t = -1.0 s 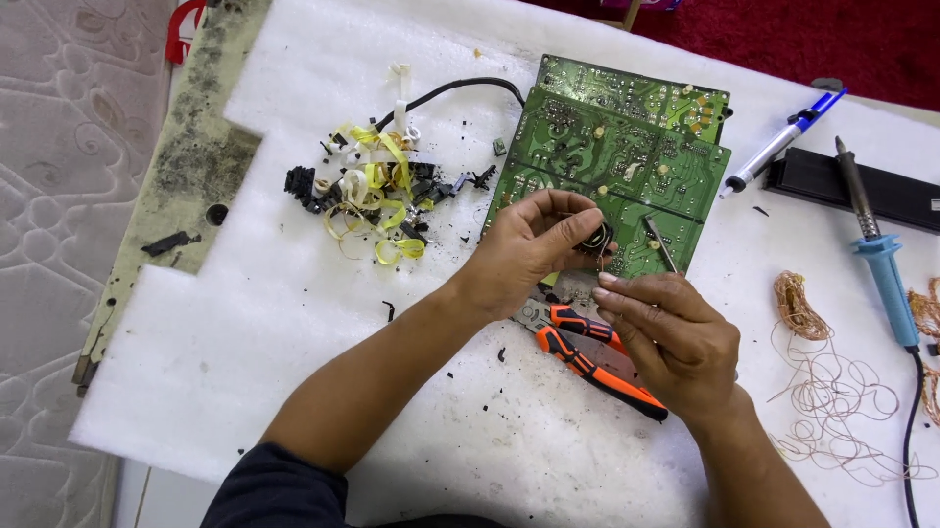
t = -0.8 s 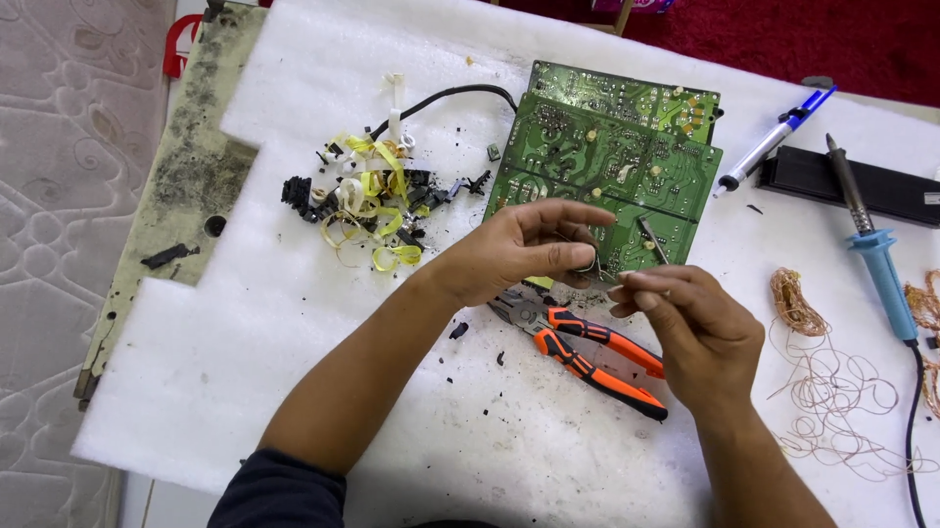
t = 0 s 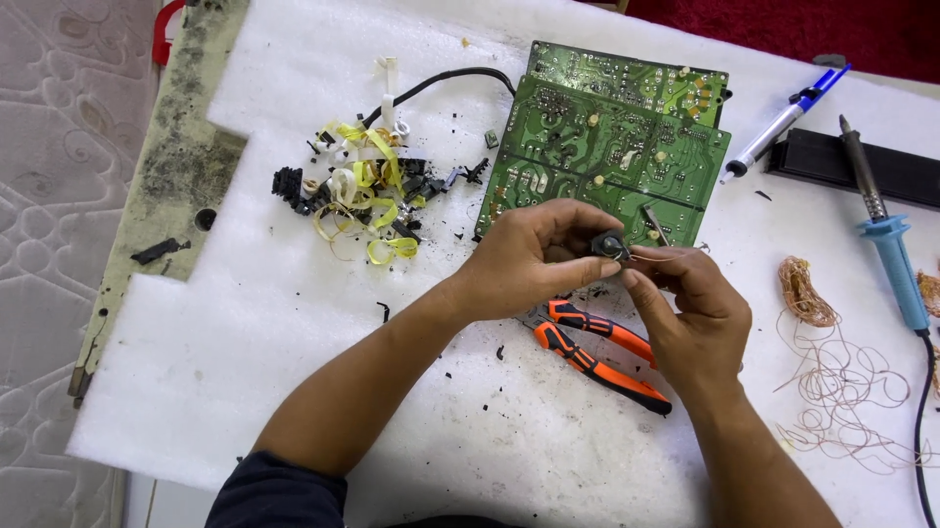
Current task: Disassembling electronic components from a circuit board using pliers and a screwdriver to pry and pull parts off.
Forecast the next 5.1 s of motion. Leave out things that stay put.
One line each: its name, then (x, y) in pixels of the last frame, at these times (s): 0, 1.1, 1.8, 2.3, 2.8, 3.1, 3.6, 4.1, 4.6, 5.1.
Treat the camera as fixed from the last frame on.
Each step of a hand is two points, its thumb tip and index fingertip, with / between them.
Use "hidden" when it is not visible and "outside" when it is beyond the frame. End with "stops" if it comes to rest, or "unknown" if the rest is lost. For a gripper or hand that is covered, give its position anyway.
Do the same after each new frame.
small black coil component with copper wire: (608, 246) (604, 233) (564, 178) (513, 138) (555, 161) (588, 193) (592, 203) (573, 189) (539, 218) (535, 204)
orange and black pliers: (564, 330) (564, 330) (564, 330) (583, 314) (620, 267) (618, 269) (615, 271) (618, 270) (583, 282) (585, 275)
left hand: (609, 270)/(617, 229) (609, 253)/(622, 223) (567, 202)/(569, 173) (498, 133)/(500, 120) (562, 184)/(548, 151) (602, 223)/(593, 182) (607, 232)/(594, 190) (580, 208)/(560, 157) (520, 172)/(553, 219) (527, 157)/(528, 219)
right hand: (627, 275)/(640, 256) (653, 262)/(652, 242) (609, 311)/(645, 282) (590, 349)/(612, 346) (650, 288)/(594, 261) (640, 298)/(599, 272) (623, 303)/(592, 303) (610, 302)/(608, 291) (564, 323)/(583, 302) (566, 310)/(595, 298)

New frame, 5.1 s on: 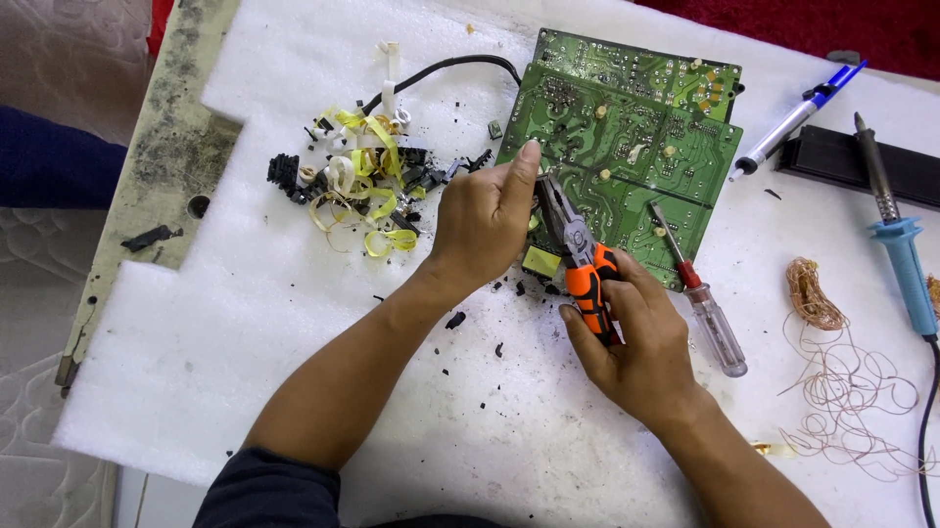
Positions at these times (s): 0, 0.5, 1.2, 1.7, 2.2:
small black coil component with copper wire: (538, 198) (565, 182) (548, 165) (549, 168) (491, 122)
orange and black pliers: (587, 273) (618, 260) (609, 258) (607, 263) (570, 306)
left hand: (532, 149)/(530, 214) (566, 196)/(575, 162) (554, 186)/(560, 140) (550, 186)/(565, 135) (495, 136)/(492, 108)
right hand: (567, 308)/(597, 296) (598, 294)/(621, 281) (614, 294)/(584, 245) (604, 306)/(589, 298) (571, 355)/(565, 322)

